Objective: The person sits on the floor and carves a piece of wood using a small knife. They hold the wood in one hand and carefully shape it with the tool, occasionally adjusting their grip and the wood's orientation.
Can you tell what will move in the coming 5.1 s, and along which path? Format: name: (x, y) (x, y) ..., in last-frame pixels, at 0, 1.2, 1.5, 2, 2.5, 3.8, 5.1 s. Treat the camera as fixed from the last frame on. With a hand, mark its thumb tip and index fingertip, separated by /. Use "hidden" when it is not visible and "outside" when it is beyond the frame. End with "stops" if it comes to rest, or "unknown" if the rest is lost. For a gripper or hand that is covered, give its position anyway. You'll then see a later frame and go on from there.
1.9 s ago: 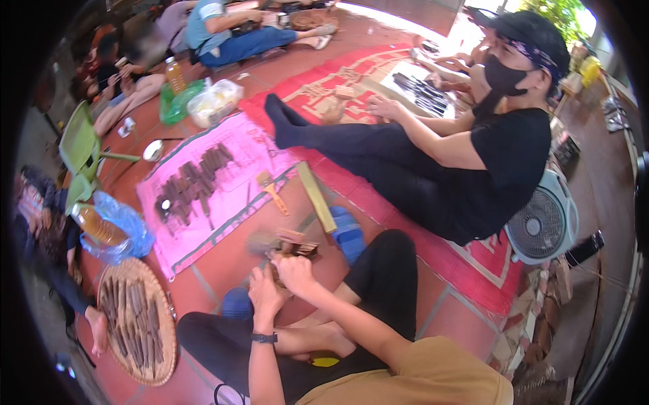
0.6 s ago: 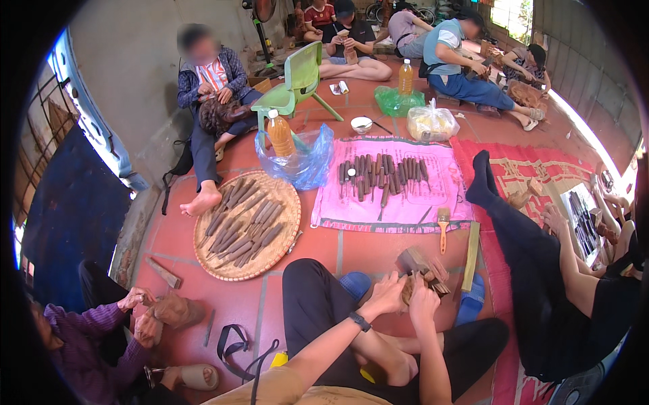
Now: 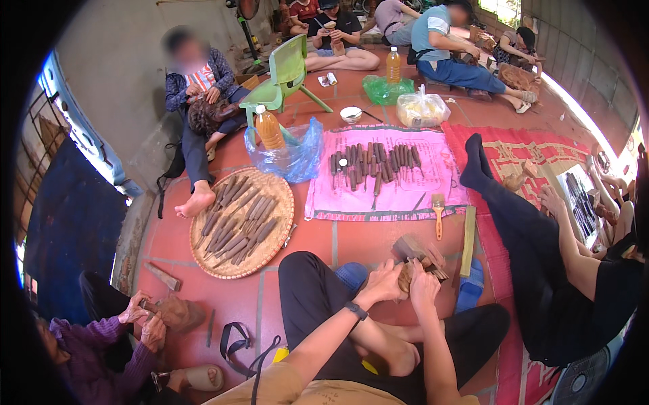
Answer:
left hand: (404, 296)/(402, 263) (405, 295)/(403, 264) (406, 295)/(403, 264) (403, 294)/(400, 263) (405, 293)/(405, 262) (407, 291)/(402, 261) (409, 284)/(405, 260)

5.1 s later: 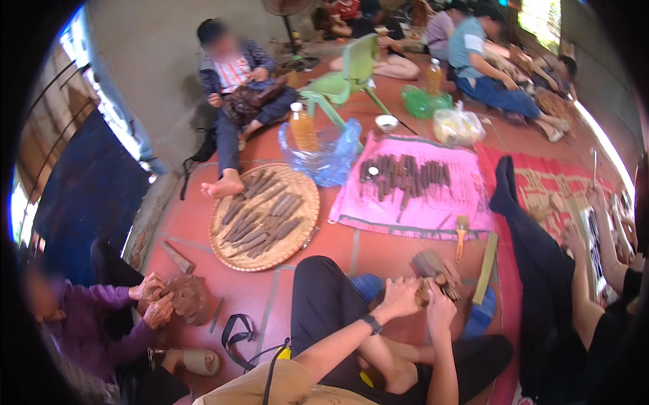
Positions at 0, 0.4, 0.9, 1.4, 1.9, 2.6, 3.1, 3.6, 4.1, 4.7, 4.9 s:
light wooden carving: (424, 292) (421, 289) (422, 285) (425, 285) (424, 286) (418, 295) (412, 301) (400, 304) (417, 297) (411, 290) (411, 289)
small carving knife: (427, 286) (423, 281) (423, 301) (435, 304) (438, 304) (431, 309) (432, 303) (417, 315) (432, 310) (427, 311) (431, 319)
left hand: (420, 302)/(419, 276) (415, 304)/(418, 276) (413, 305)/(415, 274) (419, 306)/(412, 280) (419, 306)/(411, 281) (399, 309)/(413, 282) (390, 314)/(412, 289) (375, 307)/(401, 297) (404, 293)/(424, 288) (414, 280)/(414, 277) (413, 275)/(408, 276)
right hand: (428, 290)/(430, 281) (425, 288)/(428, 279) (424, 307)/(427, 297) (433, 308)/(436, 301) (436, 307)/(435, 304) (426, 309)/(432, 307) (422, 313)/(427, 310) (413, 319)/(420, 316) (425, 313)/(433, 312) (422, 306)/(428, 307) (433, 305)/(434, 305)

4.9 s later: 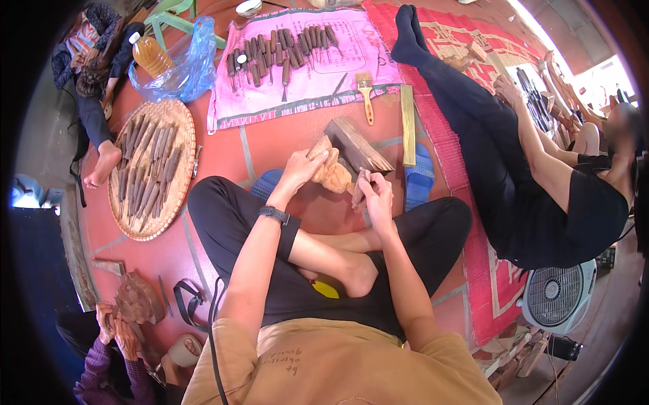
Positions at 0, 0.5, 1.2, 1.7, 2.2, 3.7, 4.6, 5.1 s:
small carving knife: (364, 197) (341, 180) (341, 180) hidden hidden hidden hidden hidden
left hand: (325, 153)/(321, 155) (332, 154)/(324, 154) (334, 149)/(323, 148) (333, 149)/(322, 149) (336, 147)/(326, 134) (327, 153)/(317, 148) stops
right hand: (361, 181)/(363, 181) (336, 180)/(344, 179) (341, 181)/(346, 177) (338, 178)/(343, 173) (343, 181)/(347, 177) (334, 183)/(338, 180) stops

